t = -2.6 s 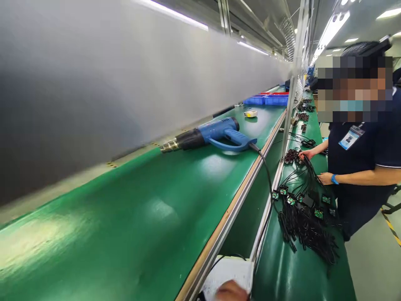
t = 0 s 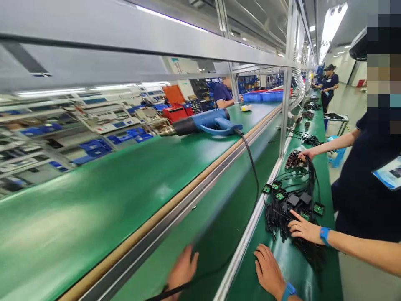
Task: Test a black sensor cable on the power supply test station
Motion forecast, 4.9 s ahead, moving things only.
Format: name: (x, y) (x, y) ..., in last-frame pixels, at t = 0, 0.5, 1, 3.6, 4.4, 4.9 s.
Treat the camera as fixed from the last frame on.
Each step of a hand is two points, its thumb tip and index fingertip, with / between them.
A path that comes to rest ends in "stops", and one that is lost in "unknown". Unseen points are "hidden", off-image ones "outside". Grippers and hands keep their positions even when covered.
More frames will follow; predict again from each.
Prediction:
bundle of black sensor cables: (293, 201) (293, 201) (291, 222) outside outside outside
right hand: (298, 230)/(290, 220) (293, 239)/(282, 232) (293, 229)/(291, 219) outside unknown

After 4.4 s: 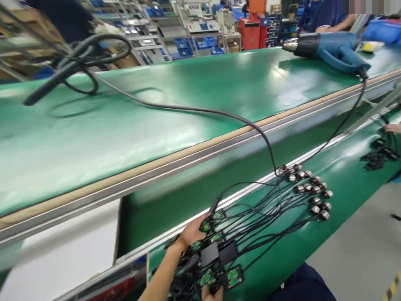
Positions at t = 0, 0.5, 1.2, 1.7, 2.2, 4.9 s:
bundle of black sensor cables: (232, 242) (243, 235) (237, 242) (235, 244) outside outside
single black sensor cable: hidden hidden hidden (250, 190) (252, 262) hidden
left hand: (208, 231)/(215, 218) (226, 220)/(222, 208) (261, 218)/(264, 218) (262, 253)/(263, 240) outside unknown

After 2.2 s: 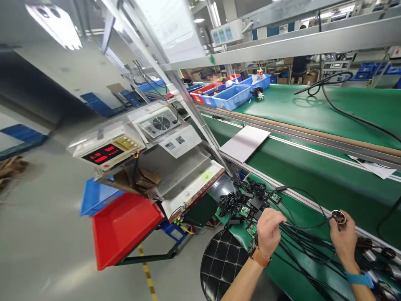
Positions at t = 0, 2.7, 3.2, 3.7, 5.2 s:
single black sensor cable: (307, 227) (160, 209) (174, 195) (192, 185) (185, 194)
left hand: (277, 222)/(287, 225) (148, 202)/(144, 201) unknown
right hand: (330, 218)/(340, 212) (165, 211)/(170, 221) (177, 173)/(176, 178) (193, 178)/(201, 173) (172, 203)/(176, 206)

